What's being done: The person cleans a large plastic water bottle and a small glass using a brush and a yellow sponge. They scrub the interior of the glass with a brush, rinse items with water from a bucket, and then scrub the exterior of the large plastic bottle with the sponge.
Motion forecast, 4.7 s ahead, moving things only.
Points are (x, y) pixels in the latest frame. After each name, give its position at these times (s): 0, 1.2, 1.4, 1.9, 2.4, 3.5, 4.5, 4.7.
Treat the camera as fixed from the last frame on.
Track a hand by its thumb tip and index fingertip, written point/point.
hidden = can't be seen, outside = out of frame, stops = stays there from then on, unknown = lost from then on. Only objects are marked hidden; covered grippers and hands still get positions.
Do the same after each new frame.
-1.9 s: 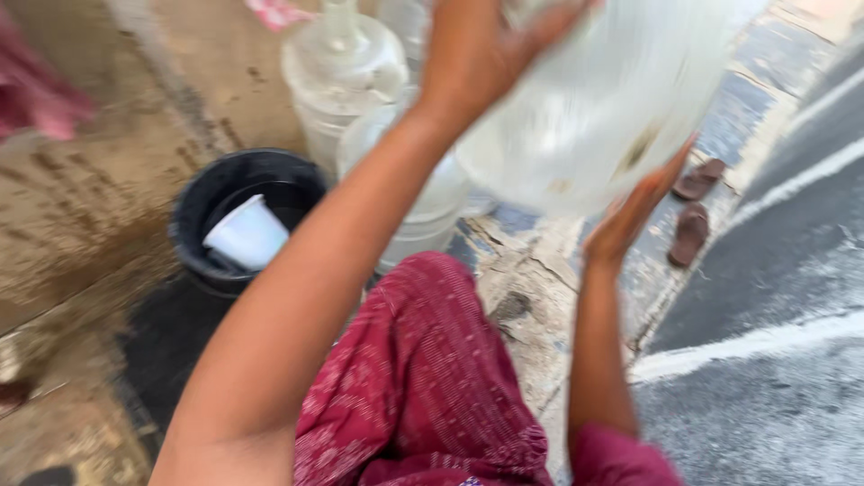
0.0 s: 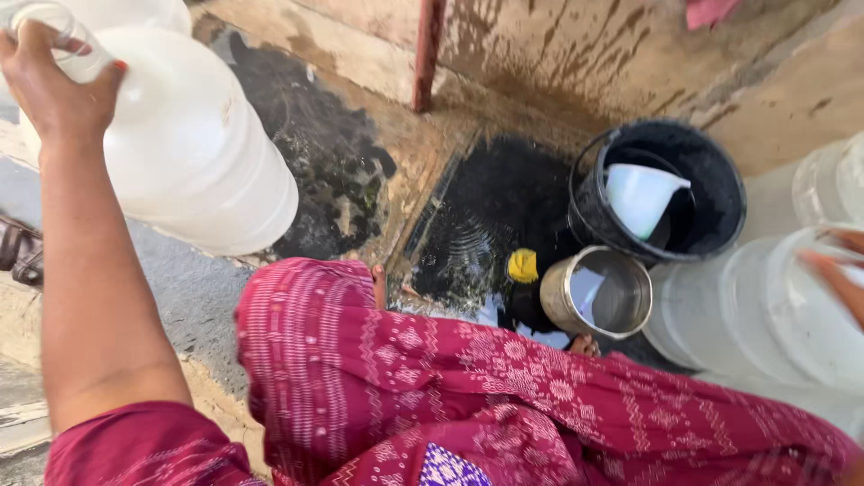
large whitish plastic water bottle: (175, 142) (514, 143) (515, 142) (512, 141) (518, 150) (578, 179) (561, 160) (550, 143)
handful of small dark pebbles: hidden hidden hidden (573, 255) (605, 247) (769, 181) (721, 192) hidden
left hand: (120, 80)/(77, 63) (502, 118)/(495, 101) (505, 126)/(497, 105) (537, 135)/(524, 72) (567, 137)/(549, 81) (690, 215)/(705, 168) (663, 177)/(674, 116) (620, 140)/(617, 92)
right hand: (799, 279)/(798, 253) (537, 256)/(538, 257) (538, 258)/(539, 259) (581, 235)/(571, 236) (622, 234)/(616, 230) (828, 166)/(808, 149) (760, 181)/(737, 174) (589, 230)/(582, 221)

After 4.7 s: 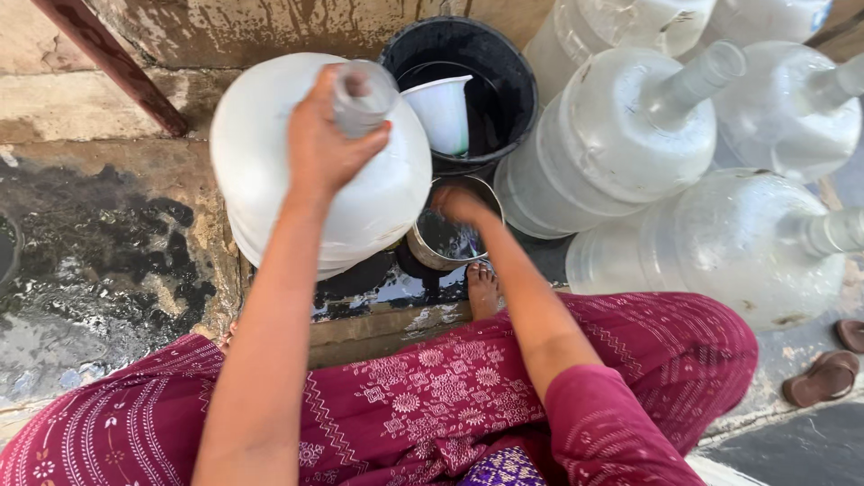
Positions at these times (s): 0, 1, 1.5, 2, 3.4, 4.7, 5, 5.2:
large whitish plastic water bottle: (324, 162) (315, 168) (348, 178) (368, 194) (365, 197) (273, 189) (264, 188) (253, 210)
handful of small dark pebbles: hidden hidden (455, 226) (474, 223) (524, 117) hidden hidden hidden
left hand: (388, 128)/(357, 84) (366, 151)/(338, 107) (412, 163)/(389, 118) (451, 171)/(432, 128) (478, 178)/(463, 130) (329, 156)/(292, 116) (305, 151)/(268, 113) (281, 153)/(238, 114)
right hand: (443, 201)/(435, 194) (419, 252)/(413, 248) (461, 201)/(453, 206) (482, 205)/(476, 203) (568, 85)/(529, 97) (432, 232)/(444, 214) (444, 247)/(449, 221) (473, 217)/(478, 209)

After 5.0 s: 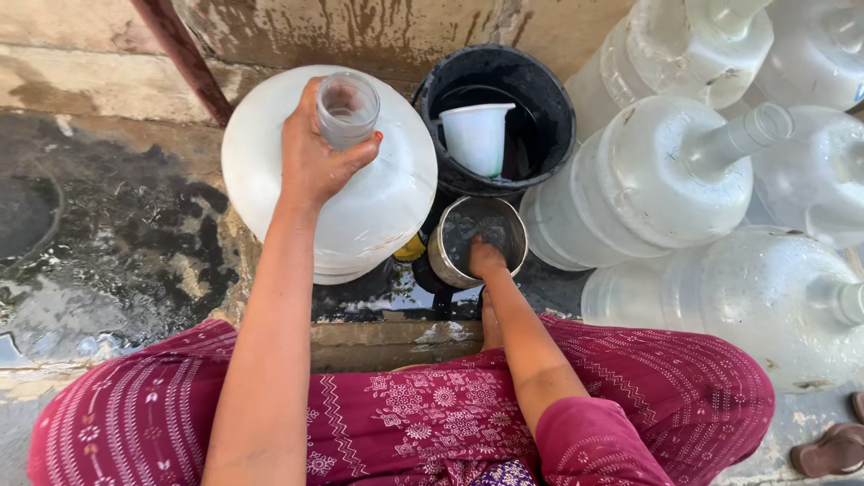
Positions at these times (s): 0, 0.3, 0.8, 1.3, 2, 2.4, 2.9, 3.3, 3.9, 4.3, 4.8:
large whitish plastic water bottle: (331, 171) (316, 192) (333, 229) (370, 229) (357, 234) (360, 231) (359, 232) (353, 224) (358, 230) stops
purple and teal toothbrush: hidden hidden (498, 66) (425, 158) (441, 97) (395, 133) (393, 123) (400, 131) (426, 121) (454, 94) (442, 92)
left hand: (375, 141)/(346, 100) (352, 140)/(318, 99) (381, 167)/(346, 119) (419, 207)/(417, 152) (423, 182)/(415, 126) (422, 158)/(421, 124) (413, 141)/(427, 140) (426, 155)/(421, 125) (430, 203)/(418, 141) stops
right hand: (470, 255)/(477, 231) (506, 229)/(511, 222) (527, 78)/(538, 47) (412, 169)/(406, 163) (467, 39)/(457, 46) (380, 123)/(398, 130) (472, 113)/(470, 93) (399, 109)/(395, 102) (452, 73)/(445, 73) outside/(512, 16) outside/(497, 8)

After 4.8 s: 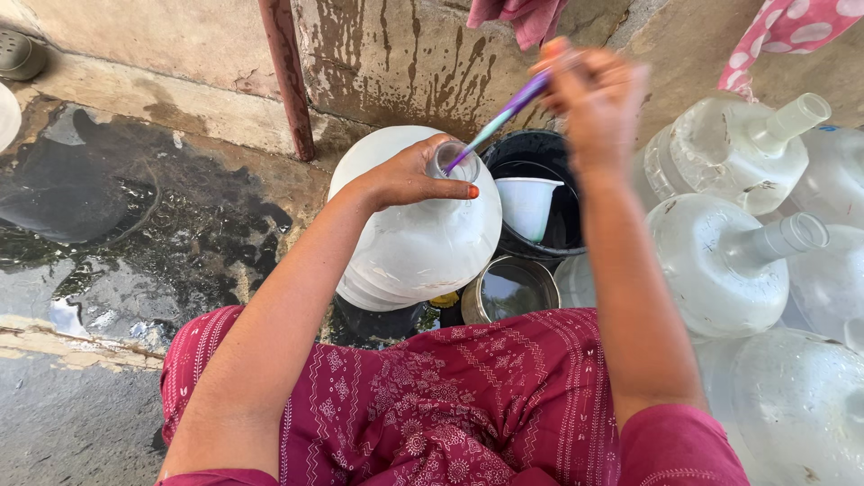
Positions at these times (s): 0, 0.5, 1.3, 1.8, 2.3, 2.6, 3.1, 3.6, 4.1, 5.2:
large whitish plastic water bottle: (414, 220) (415, 218) (418, 219) (417, 219) (419, 218) (420, 217) (422, 217) (418, 218) (429, 224) (417, 203)
purple and teal toothbrush: (502, 116) (473, 133) (484, 133) (492, 136) (507, 141) (462, 164) (474, 149) (470, 147) (473, 168) (477, 147)
left hand: (474, 198)/(467, 157) (470, 200)/(467, 155) (472, 202)/(470, 155) (471, 204)/(472, 158) (472, 206)/(474, 163) (469, 210)/(469, 163) (470, 212)/(473, 163) (463, 207)/(467, 158) (471, 231)/(478, 181) (429, 218)/(449, 159)
right hand: (558, 47)/(552, 63) (487, 92)/(484, 99) (508, 80)/(509, 87) (521, 92)/(519, 106) (532, 89)/(522, 106) (458, 138)/(459, 138) (488, 106)/(474, 122) (487, 129)/(482, 132) (466, 141)/(467, 163) (508, 107)/(493, 118)

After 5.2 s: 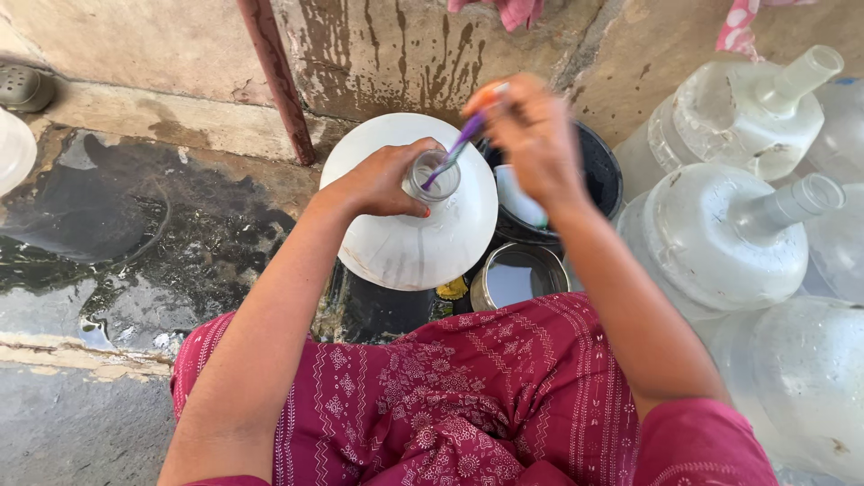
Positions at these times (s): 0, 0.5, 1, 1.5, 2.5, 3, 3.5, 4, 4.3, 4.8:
purple and teal toothbrush: (459, 143) (462, 141) (449, 157) (442, 172) (448, 171) (448, 169) (445, 146) (442, 179) (440, 172) (463, 172)
left hand: (422, 219)/(439, 158) (423, 217)/(437, 158) (418, 220)/(438, 158) (421, 222)/(441, 156) (420, 223)/(443, 161) (431, 224)/(444, 163) (432, 197)/(432, 136) (426, 227)/(438, 167) (424, 223)/(433, 165) (430, 219)/(445, 153)
right hand: (486, 100)/(473, 113) (497, 96)/(482, 112) (460, 122)/(455, 139) (435, 138)/(437, 155) (458, 140)/(457, 149) (452, 134)/(455, 150) (468, 119)/(457, 130) (439, 155)/(442, 163) (439, 146)/(439, 158) (489, 147)/(482, 148)

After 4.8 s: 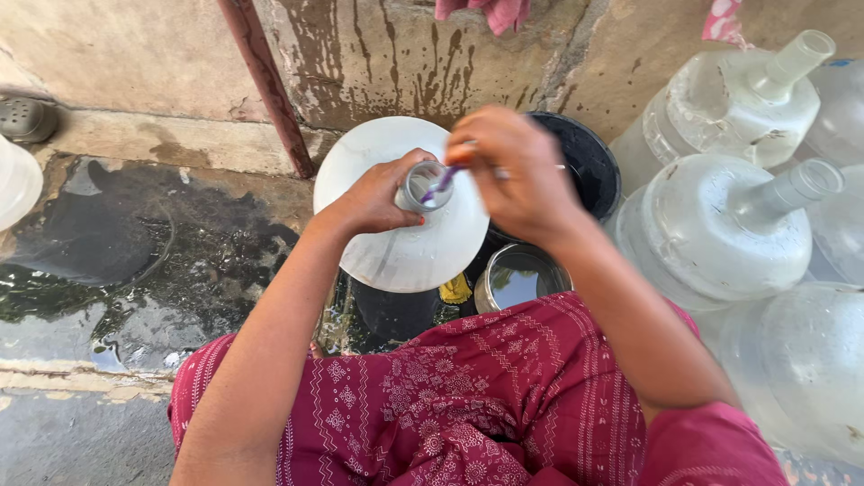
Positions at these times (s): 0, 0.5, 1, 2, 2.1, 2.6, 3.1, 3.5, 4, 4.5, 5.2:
purple and teal toothbrush: (444, 180) (452, 172) (464, 169) (420, 157) (423, 157) (426, 166) (425, 174) (432, 170) (429, 177) (438, 176) (438, 179)
left hand: (420, 226)/(432, 160) (420, 224)/(433, 163) (415, 226)/(431, 165) (431, 172)/(440, 165) (432, 173)/(439, 168) (432, 178)/(440, 173) (438, 184)/(439, 176) (450, 227)/(430, 155) (420, 227)/(425, 151) (419, 227)/(427, 165) (427, 227)/(435, 155)
right hand: (469, 154)/(462, 155) (474, 147)/(473, 155) (485, 142)/(478, 144) (595, 115)/(594, 101) (641, 124)/(619, 111) (556, 219)/(562, 182) (426, 157)/(422, 158) (435, 149)/(432, 155) (432, 161)/(434, 154) (450, 150)/(446, 157) (441, 147)/(441, 155)

